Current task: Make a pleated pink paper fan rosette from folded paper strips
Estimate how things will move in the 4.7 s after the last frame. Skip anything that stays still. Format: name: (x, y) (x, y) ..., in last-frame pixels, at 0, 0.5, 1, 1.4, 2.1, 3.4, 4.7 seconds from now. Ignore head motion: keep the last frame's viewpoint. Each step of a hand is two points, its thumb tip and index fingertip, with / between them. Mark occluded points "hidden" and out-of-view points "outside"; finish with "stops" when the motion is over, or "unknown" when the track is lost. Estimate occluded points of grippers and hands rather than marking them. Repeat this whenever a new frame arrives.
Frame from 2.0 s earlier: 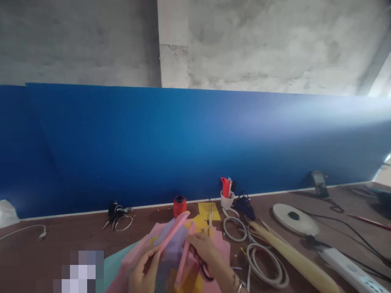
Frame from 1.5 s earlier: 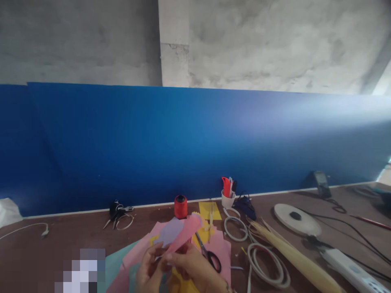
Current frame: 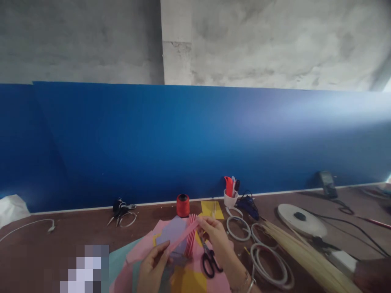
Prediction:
pleated pink paper strip with yellow tip: (181, 237) (184, 238) (166, 245) (160, 263) (163, 264) (170, 235) (173, 240)
thin white double-sided tape roll: (238, 228) (238, 228) (238, 228) (238, 228) (231, 220) (194, 220) (184, 216)
left hand: (170, 250)/(169, 245) (170, 250)/(169, 256) (159, 240)/(164, 230) (159, 244)/(160, 239) (170, 250)/(172, 246) (179, 221)/(185, 217) (181, 217)/(182, 222)
right hand: (197, 218)/(199, 229) (200, 220)/(203, 227) (185, 239)/(185, 245) (211, 228)/(208, 236) (235, 211)/(230, 209) (211, 213)/(208, 221) (186, 230)/(182, 222)

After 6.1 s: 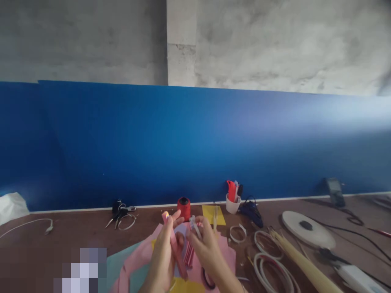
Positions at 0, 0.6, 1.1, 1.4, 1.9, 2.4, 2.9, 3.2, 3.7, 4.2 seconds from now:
pleated pink paper strip with yellow tip: (175, 246) (181, 232) (185, 225) (185, 228) (184, 233) stops
thin white double-sided tape roll: (196, 231) (198, 232) (215, 232) (207, 267) (202, 257) (202, 260) stops
left hand: (170, 217)/(176, 211) (172, 216)/(174, 214) (172, 218)/(172, 217) (179, 224)/(180, 223) (189, 228)/(193, 227) (190, 230)/(194, 228) (190, 231)/(194, 229) (191, 231)/(194, 231) (192, 232)/(196, 232) (194, 234)/(197, 235)
right hand: (187, 231)/(191, 226) (191, 244)/(194, 231) (212, 219)/(211, 221) (200, 237)/(197, 244) (194, 235)/(193, 245) (193, 234)/(194, 244) (193, 235)/(196, 245) (192, 235)/(195, 245) (194, 236)/(198, 246) (195, 238)/(197, 246)

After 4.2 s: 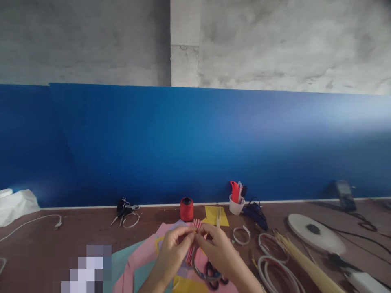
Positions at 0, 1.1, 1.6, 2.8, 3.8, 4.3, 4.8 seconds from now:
pleated pink paper strip with yellow tip: (191, 232) (188, 225) (189, 225) (189, 227) (185, 226) (178, 222) (179, 223)
thin white double-sided tape roll: (206, 260) (205, 244) (210, 238) (206, 248) (200, 253) (199, 247) (202, 244)
left hand: (197, 233)/(201, 234) (176, 218)/(179, 218) (177, 218)/(179, 217) (180, 219)/(183, 221) (187, 228)/(188, 213) (171, 215)/(176, 205) (174, 216)/(179, 206)
right hand: (199, 237)/(200, 245) (204, 236)/(199, 234) (205, 232)/(203, 234) (206, 234)/(204, 235) (196, 233)/(199, 239) (197, 235)/(196, 232) (201, 233)/(200, 233)

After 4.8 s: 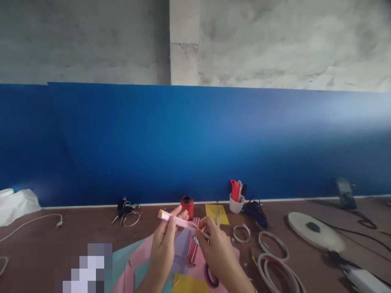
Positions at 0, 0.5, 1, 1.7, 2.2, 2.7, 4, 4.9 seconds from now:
pleated pink paper strip with yellow tip: (178, 221) (178, 221) (177, 220) (177, 223) (180, 223) (167, 244) (167, 224) (172, 223)
thin white double-sided tape roll: (202, 243) (201, 236) (201, 237) (201, 239) (201, 238) hidden hidden (215, 222)
left hand: (174, 215)/(179, 205) (173, 218)/(178, 205) (171, 216)/(178, 206) (174, 215)/(182, 210) (182, 226)/(176, 200) (193, 231)/(194, 219) (185, 220)/(196, 220) (187, 221)/(195, 233)
right hand: (201, 232)/(199, 232) (198, 227)/(199, 236) (199, 227)/(201, 235) (202, 231)/(202, 238) (201, 226)/(203, 237) (199, 228)/(198, 237) (198, 231)/(195, 242) (209, 217)/(205, 224)

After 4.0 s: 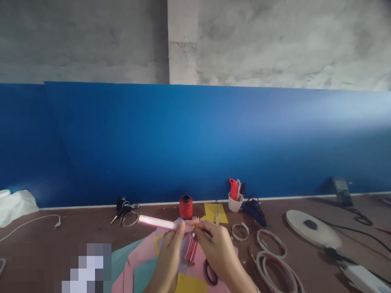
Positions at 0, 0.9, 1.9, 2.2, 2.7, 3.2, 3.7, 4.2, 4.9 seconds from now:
pleated pink paper strip with yellow tip: (166, 224) (171, 222) (190, 226) (192, 225) (195, 223) (187, 225) stops
left hand: (184, 219)/(194, 219) (186, 221)/(194, 232) (178, 215)/(179, 216) (177, 213)/(180, 216) (179, 216)/(180, 221) (187, 222)/(187, 228) (193, 226)/(195, 224) (192, 228)/(195, 227) (192, 228)/(194, 229)
right hand: (197, 230)/(194, 241) (208, 216)/(204, 223) (206, 232)/(208, 244) (208, 230)/(210, 241) (212, 222)/(213, 233) (195, 226)/(193, 233) stops

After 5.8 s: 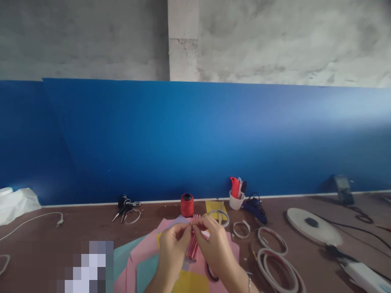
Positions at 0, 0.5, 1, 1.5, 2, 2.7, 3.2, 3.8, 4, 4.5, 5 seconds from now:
pleated pink paper strip with yellow tip: (189, 225) (189, 224) (189, 224) (189, 224) (189, 225) (189, 225) (189, 225) (173, 203) (162, 199) (181, 209) (187, 208)
white tape backing strip: hidden hidden hidden hidden hidden hidden hidden (213, 201) (185, 200) (203, 216) hidden
left hand: (193, 226)/(197, 227) (195, 226)/(194, 228) (193, 227)/(195, 228) (193, 226)/(196, 224) (194, 227)/(195, 227) (193, 226)/(196, 227) (193, 226)/(196, 227) (156, 204)/(155, 205) (144, 202)/(143, 204) (162, 204)/(162, 206) (163, 211)/(165, 208)
right hand: (198, 228)/(194, 235) (199, 227)/(192, 228) (198, 227)/(192, 228) (198, 224)/(194, 229) (196, 223)/(195, 233) (197, 227)/(193, 232) (198, 226)/(195, 231) (234, 202)/(232, 206) (235, 205)/(233, 209) (208, 215)/(206, 226) (210, 241)/(193, 223)

